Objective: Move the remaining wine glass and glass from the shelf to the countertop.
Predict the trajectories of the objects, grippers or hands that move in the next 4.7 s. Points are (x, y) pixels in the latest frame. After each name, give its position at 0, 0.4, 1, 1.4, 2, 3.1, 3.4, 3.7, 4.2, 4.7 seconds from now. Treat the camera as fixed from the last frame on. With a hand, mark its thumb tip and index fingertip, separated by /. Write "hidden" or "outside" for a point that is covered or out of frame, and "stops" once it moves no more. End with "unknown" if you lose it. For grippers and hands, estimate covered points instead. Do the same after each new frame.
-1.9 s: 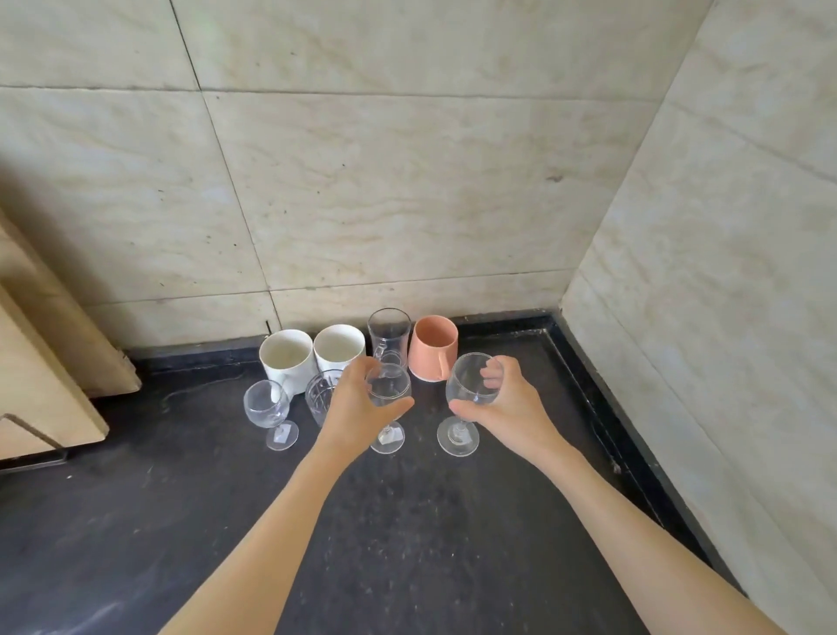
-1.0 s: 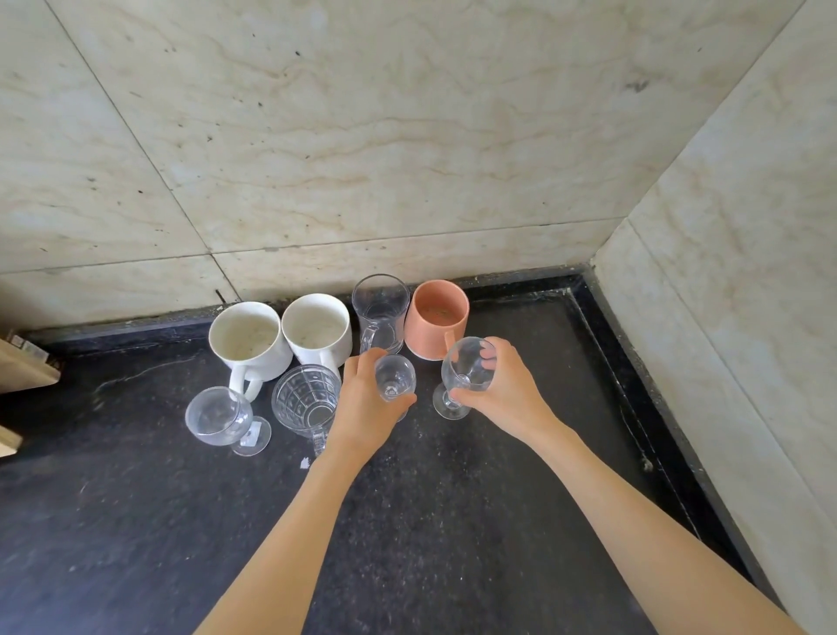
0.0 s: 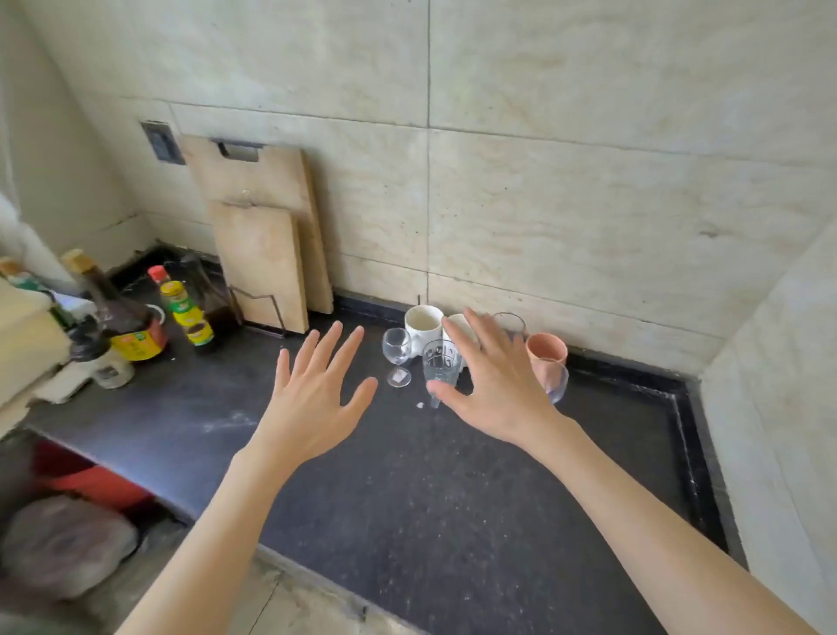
left hand: (371, 373)/(358, 318) outside unknown
right hand: (427, 377)/(441, 312) outside unknown

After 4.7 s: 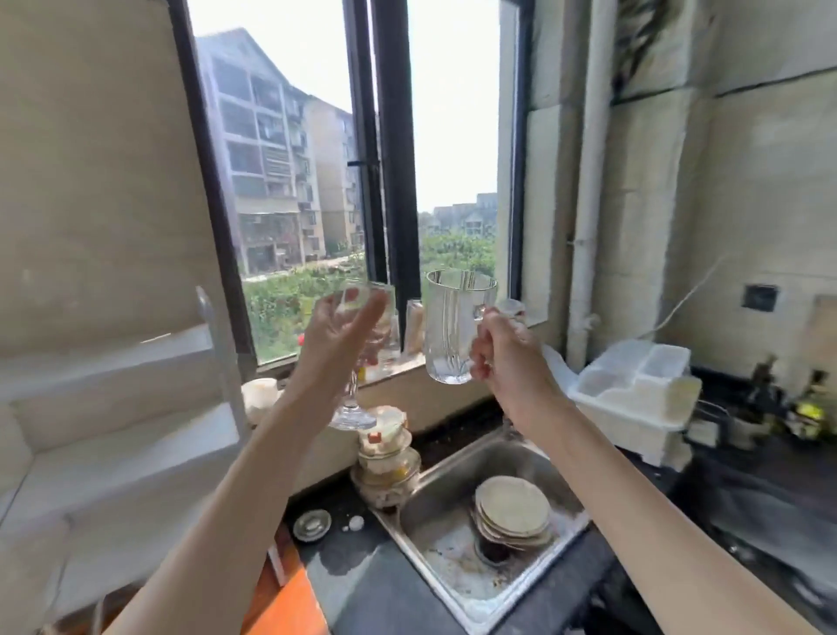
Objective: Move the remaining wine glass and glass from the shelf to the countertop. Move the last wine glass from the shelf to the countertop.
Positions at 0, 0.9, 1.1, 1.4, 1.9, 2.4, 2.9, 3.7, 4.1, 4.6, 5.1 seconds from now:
clear stemmed wine glass: (362, 343) outside outside outside outside outside outside outside stops
ribbed glass mug: (458, 326) outside outside outside outside outside outside stops
left hand: (388, 298)/(369, 286) outside outside outside outside outside outside outside outside outside outside
right hand: (480, 318)/(485, 336) outside outside outside outside outside outside outside outside outside outside

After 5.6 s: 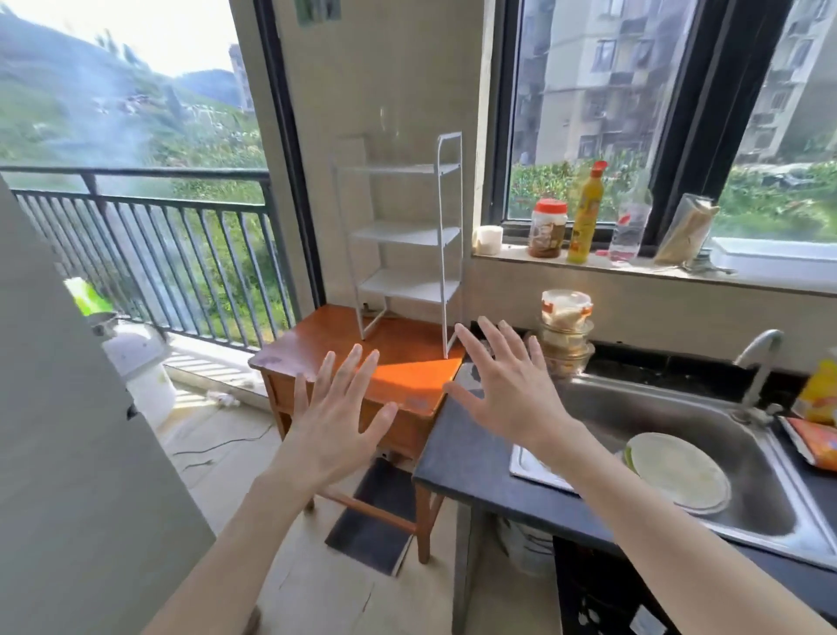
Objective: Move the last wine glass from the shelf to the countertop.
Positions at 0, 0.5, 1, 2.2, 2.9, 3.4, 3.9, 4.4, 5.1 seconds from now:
clear stemmed wine glass: (391, 131) (391, 131) (391, 131) (376, 123) (509, 240) outside hidden hidden hidden
left hand: (390, 400)/(373, 344) (362, 254)/(352, 222) (356, 159)/(351, 141) (381, 109)/(372, 101) (516, 216)/(523, 190) outside unknown
right hand: (444, 379)/(459, 320) (400, 247)/(409, 213) (378, 162)/(390, 144) (389, 152)/(403, 140) (547, 282)/(595, 248) unknown

